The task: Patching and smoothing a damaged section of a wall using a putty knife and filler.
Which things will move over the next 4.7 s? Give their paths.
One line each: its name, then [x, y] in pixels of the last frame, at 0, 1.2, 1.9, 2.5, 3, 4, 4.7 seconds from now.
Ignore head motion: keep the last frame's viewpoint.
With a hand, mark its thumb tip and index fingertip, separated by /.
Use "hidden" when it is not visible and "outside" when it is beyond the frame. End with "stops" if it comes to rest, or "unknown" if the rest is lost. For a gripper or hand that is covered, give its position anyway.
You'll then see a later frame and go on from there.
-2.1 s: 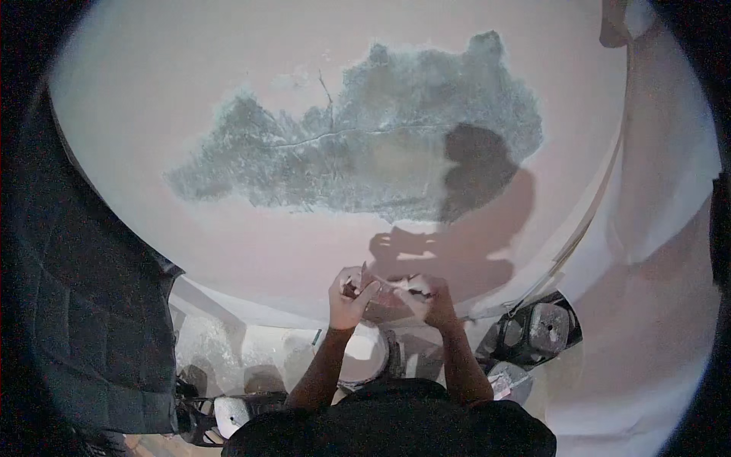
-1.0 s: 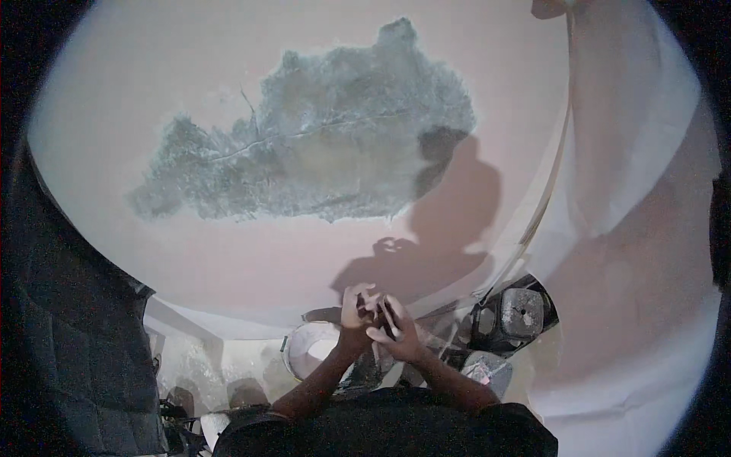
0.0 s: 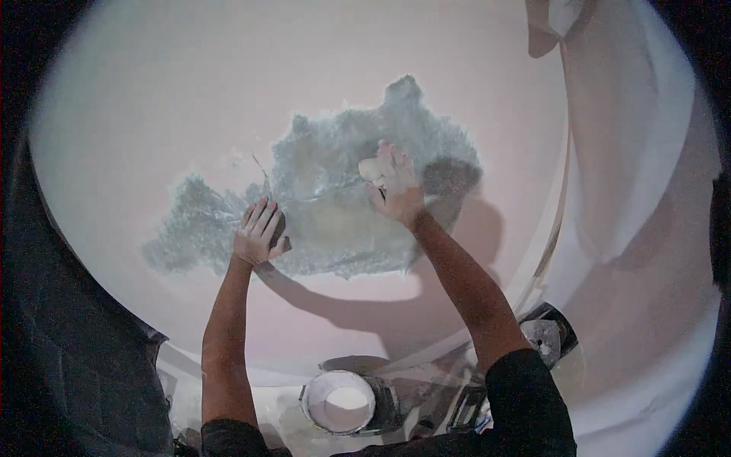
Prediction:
small sanding block: [372, 170] [334, 186] [330, 145] [364, 168] [387, 183] hidden hidden
left hand: [281, 236]/[278, 211] [288, 236]/[287, 208] [297, 238]/[294, 209] [286, 237]/[286, 213] [281, 238]/[281, 212] [243, 276]/[219, 259] [186, 277]/[169, 258]
right hand: [369, 186]/[376, 150] [348, 200]/[329, 178] [338, 167]/[324, 150] [395, 198]/[398, 174] [410, 205]/[396, 187] [427, 214]/[426, 202] [359, 236]/[366, 231]

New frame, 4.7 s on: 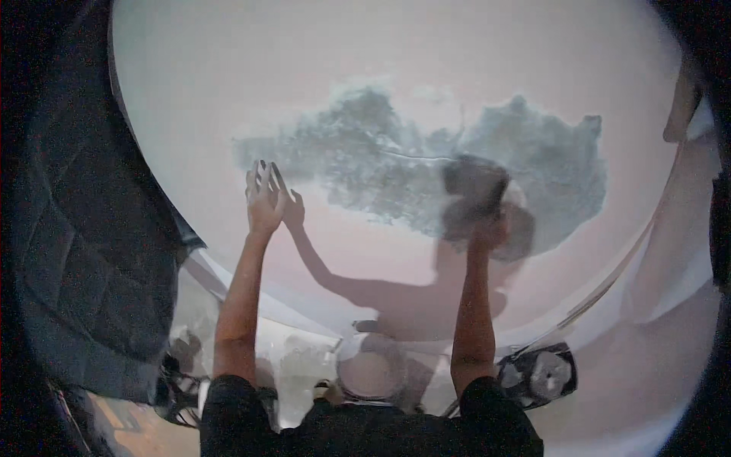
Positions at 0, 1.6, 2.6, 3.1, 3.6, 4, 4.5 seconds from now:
reddish-brown sandpaper: hidden hidden [347, 269] [484, 386] outside [488, 446] [488, 414]
small sanding block: hidden hidden [360, 275] [514, 400] outside outside [556, 427]
left hand: [282, 190]/[270, 163] [253, 179]/[246, 160] [342, 267]/[338, 256] [474, 383]/[465, 373] [497, 455]/[504, 444] [481, 439]/[485, 431] [479, 417]/[479, 412]
right hand: [472, 214]/[477, 211] [326, 175]/[331, 162] [357, 274]/[359, 272] [489, 394]/[493, 391] outside [485, 450]/[478, 448] [476, 430]/[476, 432]

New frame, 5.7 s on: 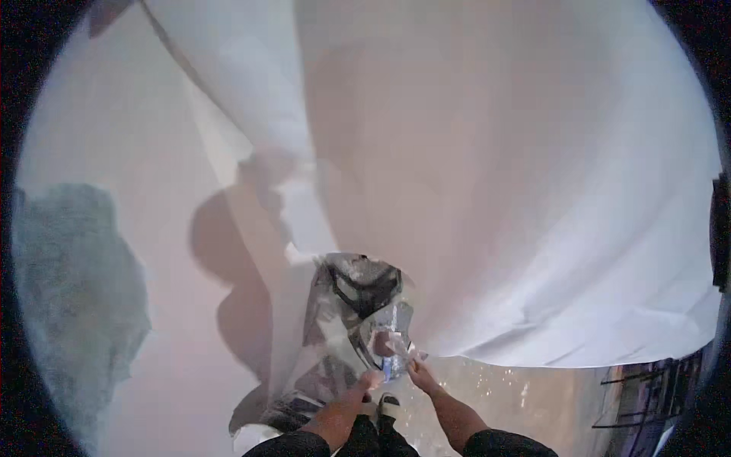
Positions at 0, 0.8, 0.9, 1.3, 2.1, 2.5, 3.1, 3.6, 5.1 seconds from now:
orange-handled putty knife: [401, 350] [308, 386] [288, 407] outside outside outside [153, 353] [77, 283] [41, 298]
left hand: [384, 381]/[383, 375] [297, 394]/[292, 386] [265, 408]/[269, 405] outside outside outside [169, 379]/[179, 365] [85, 316]/[108, 304] unknown
right hand: [406, 363]/[409, 357] [324, 419]/[336, 420] [313, 437]/[322, 436] outside outside outside [139, 365]/[138, 354] [67, 288]/[75, 280] [49, 332]/[46, 318]

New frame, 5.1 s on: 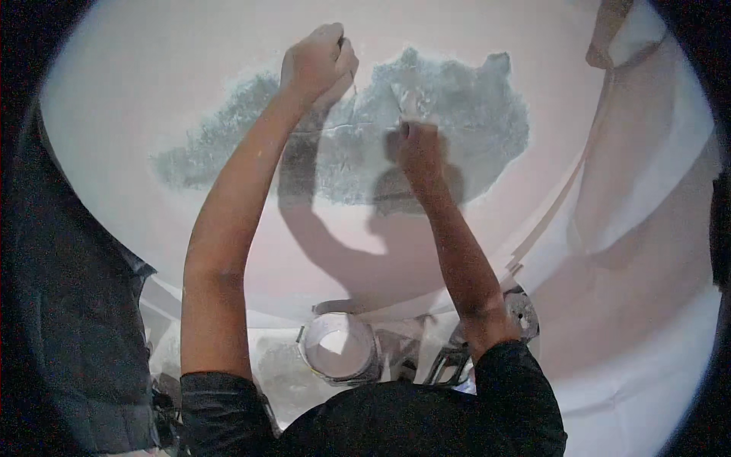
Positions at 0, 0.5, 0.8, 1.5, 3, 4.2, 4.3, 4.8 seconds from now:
orange-handled putty knife: [413, 111] [394, 114] [397, 107] [398, 97] [398, 97] [401, 85] [398, 92] [395, 91]
left hand: [352, 43]/[338, 41] [346, 57]/[335, 54] [348, 59]/[338, 56] stops
right hand: [400, 131]/[404, 122] [385, 130]/[388, 113] [390, 123]/[391, 110] [392, 108]/[397, 89] [386, 108]/[398, 94] [388, 92]/[399, 104] [386, 103]/[397, 108] [387, 104]/[399, 103]

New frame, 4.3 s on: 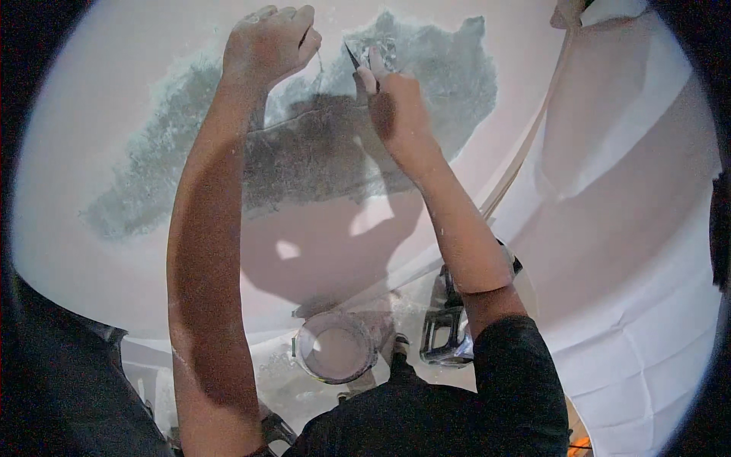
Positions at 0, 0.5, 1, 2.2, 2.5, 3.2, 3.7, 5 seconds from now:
orange-handled putty knife: [373, 61] [372, 59] [379, 55] [411, 57] [411, 56] [411, 46] [411, 48] [439, 252]
left hand: [317, 28]/[303, 25] [315, 25]/[302, 21] [315, 23]/[300, 20] [314, 26]/[299, 23] [313, 27]/[301, 24] [313, 25]/[300, 21] [308, 25]/[295, 22] [301, 28]/[289, 28]
right hand: [363, 74]/[371, 79] [364, 76]/[375, 73] [373, 66]/[383, 62] [405, 60]/[415, 71] [401, 58]/[409, 71] [401, 51]/[413, 67] [397, 53]/[408, 62] [430, 253]/[446, 237]

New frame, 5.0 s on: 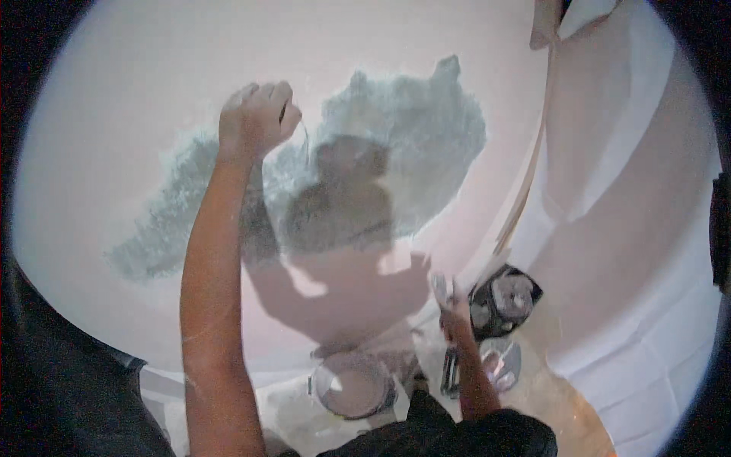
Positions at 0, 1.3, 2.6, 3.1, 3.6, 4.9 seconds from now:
orange-handled putty knife: [445, 295] [409, 125] [408, 145] [374, 331] [328, 366] outside
left hand: [289, 101]/[279, 102] [286, 102]/[283, 103] [294, 114]/[284, 118] [370, 337]/[368, 337] [301, 373]/[303, 372] outside
right hand: [436, 297]/[452, 280] [398, 106]/[399, 130] [395, 123]/[396, 140] [375, 338]/[368, 328] [354, 374]/[351, 369] outside

